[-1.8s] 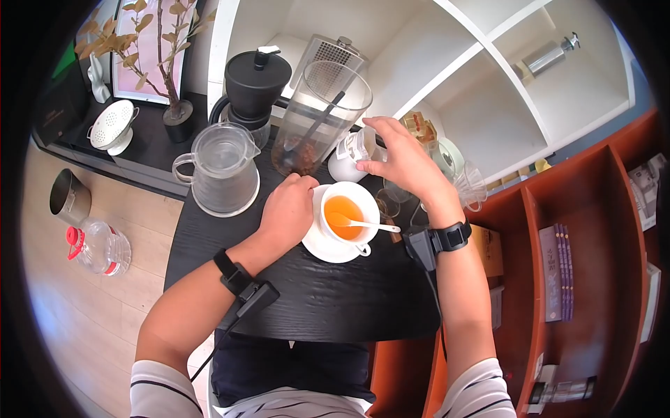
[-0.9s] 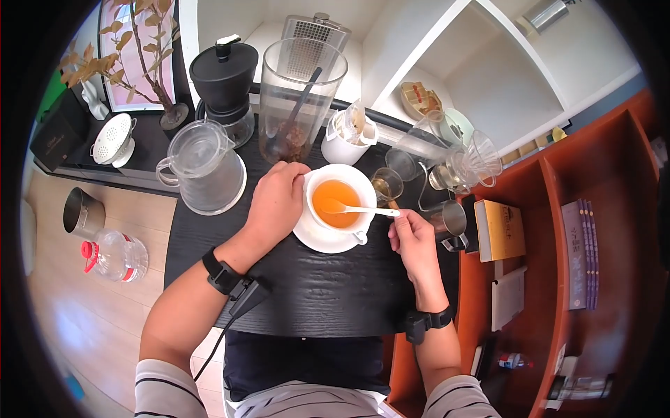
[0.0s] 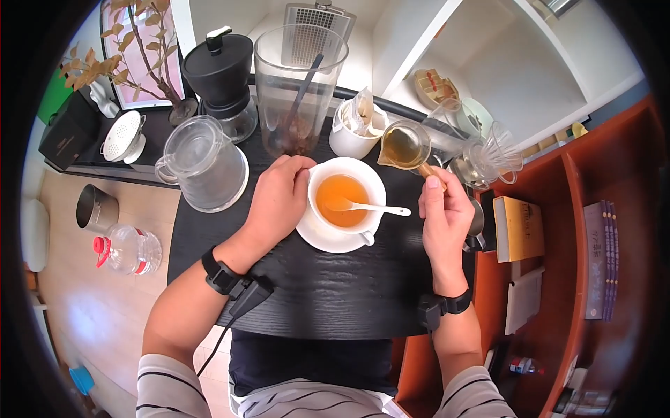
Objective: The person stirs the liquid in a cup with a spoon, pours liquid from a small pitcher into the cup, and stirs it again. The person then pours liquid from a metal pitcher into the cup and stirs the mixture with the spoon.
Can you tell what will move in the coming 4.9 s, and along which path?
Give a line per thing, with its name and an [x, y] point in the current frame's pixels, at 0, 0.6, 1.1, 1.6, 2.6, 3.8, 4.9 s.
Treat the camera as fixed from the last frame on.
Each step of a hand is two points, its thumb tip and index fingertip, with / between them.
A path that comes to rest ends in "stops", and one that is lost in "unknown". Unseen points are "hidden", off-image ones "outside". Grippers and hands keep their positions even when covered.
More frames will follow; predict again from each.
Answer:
small glass pitcher with wooden handle: [404, 146] [401, 153] [398, 154] [397, 155] [400, 157] [400, 160] [404, 161]
right hand: [429, 177]/[421, 166] [421, 187]/[422, 174] [421, 188]/[423, 172] [419, 188]/[423, 175] [423, 192]/[426, 177] [421, 194]/[428, 177] [424, 198]/[432, 179]

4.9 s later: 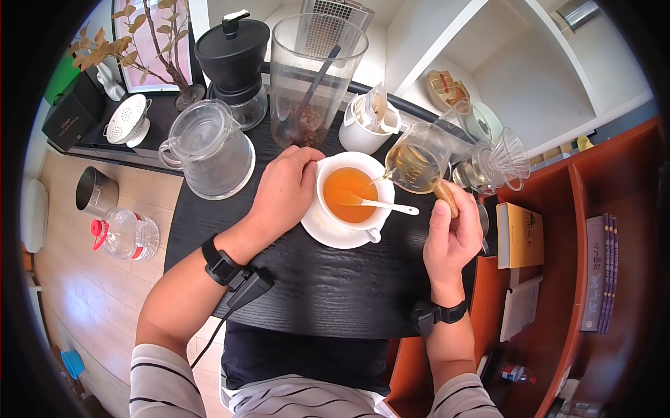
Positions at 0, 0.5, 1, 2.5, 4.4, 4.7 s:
small glass pitcher with wooden handle: [418, 160] [422, 158] [422, 157] [417, 160] [415, 184] [415, 184]
metal gooseneck pitcher: [485, 220] [485, 220] [485, 220] [485, 220] [462, 223] [461, 220]
right hand: [434, 198]/[443, 180] [437, 198]/[446, 180] [436, 199]/[445, 179] [431, 203]/[441, 182] [481, 247]/[491, 238] [484, 240]/[488, 234]

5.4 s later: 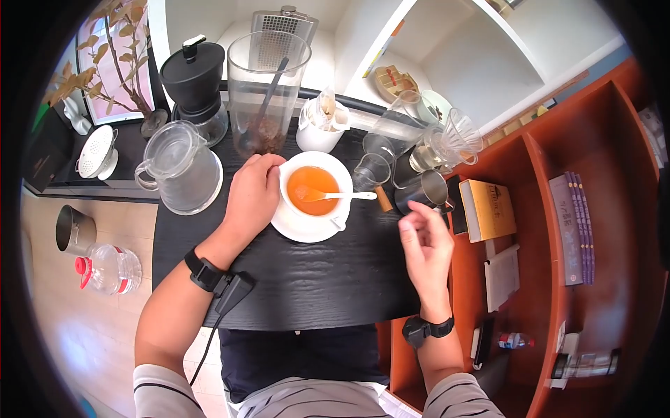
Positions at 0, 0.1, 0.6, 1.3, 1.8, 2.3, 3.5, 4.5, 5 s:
white spoon: [342, 195] [342, 195] [332, 174] [328, 180] [344, 189] [353, 178] [348, 174] [334, 192] [353, 184]
right hand: [401, 221]/[410, 203] [381, 216]/[390, 194] [350, 160]/[342, 156] [353, 172]/[346, 165] [361, 171]/[356, 171] [369, 165]/[365, 164] [366, 166]/[364, 160] [357, 175]/[350, 172] [369, 168]/[367, 162]

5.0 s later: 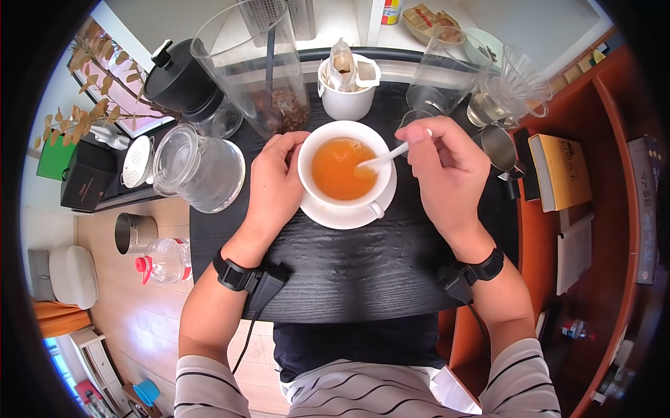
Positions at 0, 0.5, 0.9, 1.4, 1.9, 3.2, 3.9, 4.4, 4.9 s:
white spoon: [389, 156] [382, 142] [349, 163] [350, 165] [367, 173] [348, 163] [369, 140] [352, 153] [367, 174]
right hand: [403, 134]/[400, 127] [397, 136]/[393, 127] [372, 160]/[367, 150] [370, 163]/[365, 149] [381, 154]/[375, 148] [367, 170]/[360, 153] [384, 147]/[379, 133] [374, 158]/[370, 144] [384, 153]/[380, 144]

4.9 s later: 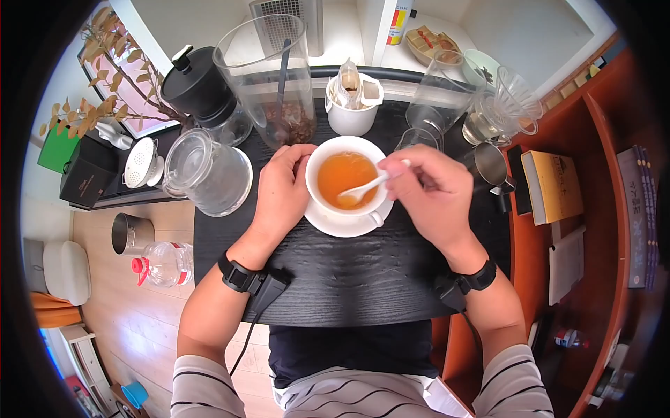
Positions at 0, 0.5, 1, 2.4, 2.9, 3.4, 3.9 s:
white spoon: [370, 185] [391, 171] [386, 158] [376, 182] [381, 180] [392, 165] [381, 160]
right hand: [386, 166]/[382, 158] [403, 151]/[401, 147] [405, 148]/[400, 143] [391, 161]/[387, 156] [393, 159]/[390, 152] [410, 146]/[407, 145] [396, 154]/[388, 146]

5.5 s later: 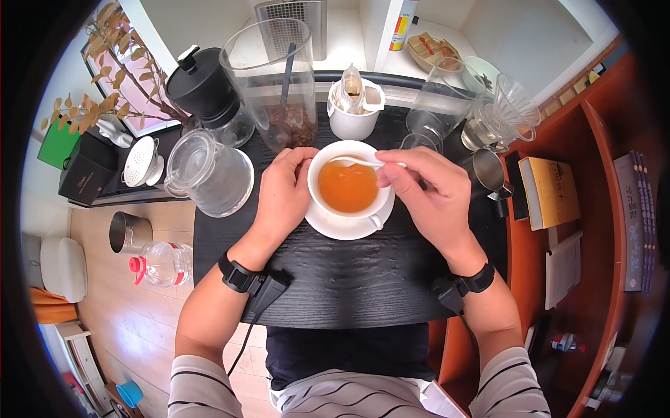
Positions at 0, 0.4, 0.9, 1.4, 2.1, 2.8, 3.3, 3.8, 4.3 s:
white spoon: [364, 163] [356, 178] [365, 186] [371, 185] [358, 173] [367, 161] [355, 175] [363, 185] [379, 186]
right hand: [381, 173]/[376, 157] [380, 176]/[372, 170] [380, 176]/[376, 169] [391, 169]/[383, 164] [382, 175]/[373, 163] [386, 167]/[382, 157] [374, 181]/[367, 170] [385, 171]/[379, 166] [395, 165]/[390, 160]

